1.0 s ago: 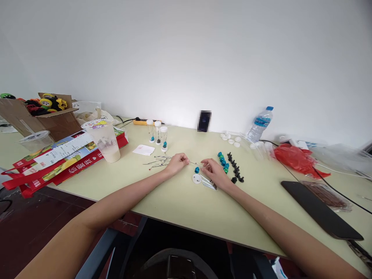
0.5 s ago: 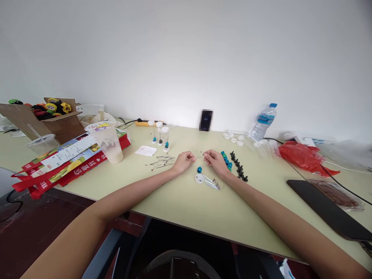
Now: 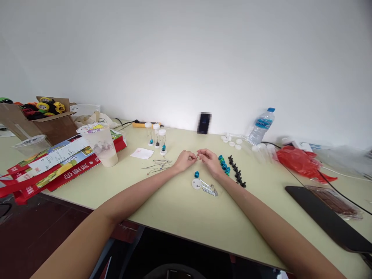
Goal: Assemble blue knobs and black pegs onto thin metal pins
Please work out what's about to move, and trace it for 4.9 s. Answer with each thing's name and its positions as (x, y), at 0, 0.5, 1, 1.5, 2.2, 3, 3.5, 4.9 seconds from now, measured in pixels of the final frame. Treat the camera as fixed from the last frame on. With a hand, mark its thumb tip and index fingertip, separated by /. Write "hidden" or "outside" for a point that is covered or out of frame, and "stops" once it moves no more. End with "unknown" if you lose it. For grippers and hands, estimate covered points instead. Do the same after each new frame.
right hand: (199, 155)/(198, 153) (197, 158)/(196, 158) (214, 132)/(213, 130) (205, 124)/(208, 124) (207, 122)/(208, 125) (207, 123)/(209, 124) (208, 123)/(209, 125) (210, 133)/(203, 130)

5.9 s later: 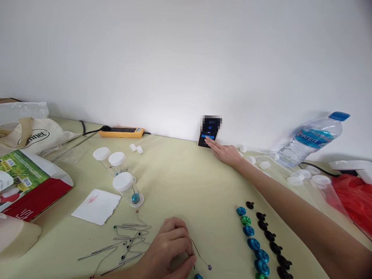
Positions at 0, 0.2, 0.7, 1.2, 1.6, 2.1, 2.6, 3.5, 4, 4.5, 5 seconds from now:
bent thin metal pin with bead tip: (194, 243) (194, 243) (193, 243) (193, 243) (193, 242) (193, 243) (194, 242) (193, 242) (193, 243) (192, 253) (206, 246)
right hand: (216, 149)/(206, 141) (217, 150)/(206, 143) (216, 148)/(209, 141) (217, 146)/(209, 138) (218, 144)/(213, 132) (215, 144)/(209, 133) (217, 146)/(210, 135) (221, 148)/(211, 139) (219, 152)/(207, 146) (218, 152)/(208, 150) (215, 156)/(207, 155)

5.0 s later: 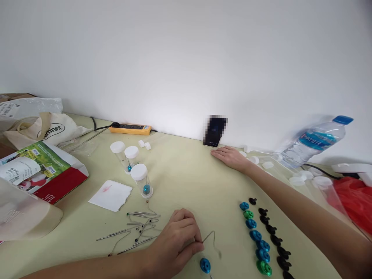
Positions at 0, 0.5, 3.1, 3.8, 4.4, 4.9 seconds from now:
bent thin metal pin with bead tip: (213, 233) (206, 233) hidden outside outside (227, 258)
blue metal knob: (205, 265) (205, 265) (208, 268) (206, 259) (203, 252) (202, 252)
left hand: (201, 245)/(198, 250) (197, 237)/(199, 249) (210, 273)/(210, 265) (207, 267)/(210, 261) (205, 258)/(207, 253) (204, 258)/(204, 253)

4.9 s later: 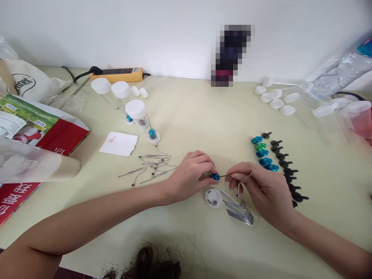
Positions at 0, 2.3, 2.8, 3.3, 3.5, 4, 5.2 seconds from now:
bent thin metal pin with bead tip: (243, 177) (225, 177) stops
white cap holding small screws: (213, 198) (213, 196) (218, 210) (219, 213) (219, 213) (219, 214) (217, 211)
left hand: (218, 180)/(217, 177) (217, 205)/(213, 191) (219, 223)/(219, 205) (220, 225)/(222, 208) (221, 226)/(224, 208) (221, 227)/(224, 208) (218, 223)/(222, 204)

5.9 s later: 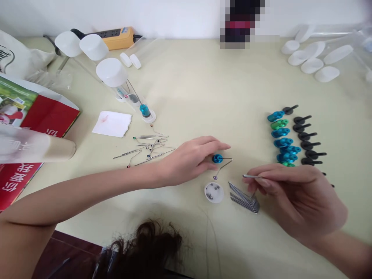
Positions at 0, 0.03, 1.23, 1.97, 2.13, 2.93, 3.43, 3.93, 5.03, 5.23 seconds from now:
bent thin metal pin with bead tip: (228, 160) (229, 161) (222, 141) (226, 147) (227, 145) (231, 153) (224, 157) (215, 141) (217, 145) (221, 149)
blue metal knob: (217, 159) (218, 159) (222, 164) (224, 170) (224, 169) (224, 173) (220, 170) (214, 159) (215, 161) (216, 163)
silver hex key: (253, 177) (253, 177) (243, 170) (242, 174) (242, 173) (241, 177) (239, 177) (237, 162) (234, 165) (235, 168)
left hand: (215, 163)/(231, 154) (216, 162)/(231, 156) (228, 173)/(234, 163) (232, 182)/(235, 170) (231, 180)/(235, 170) (232, 184)/(230, 177) (229, 182)/(230, 174) (227, 162)/(227, 162) (227, 168)/(228, 165) (227, 171)/(229, 167)
right hand: (260, 178)/(254, 184) (260, 179)/(252, 186) (260, 173)/(253, 175) (259, 176)/(252, 180) (259, 177)/(253, 180) (259, 180)/(251, 182) (253, 180)/(244, 182) (252, 172)/(247, 167) (250, 178)/(246, 171) (253, 178)/(245, 173)

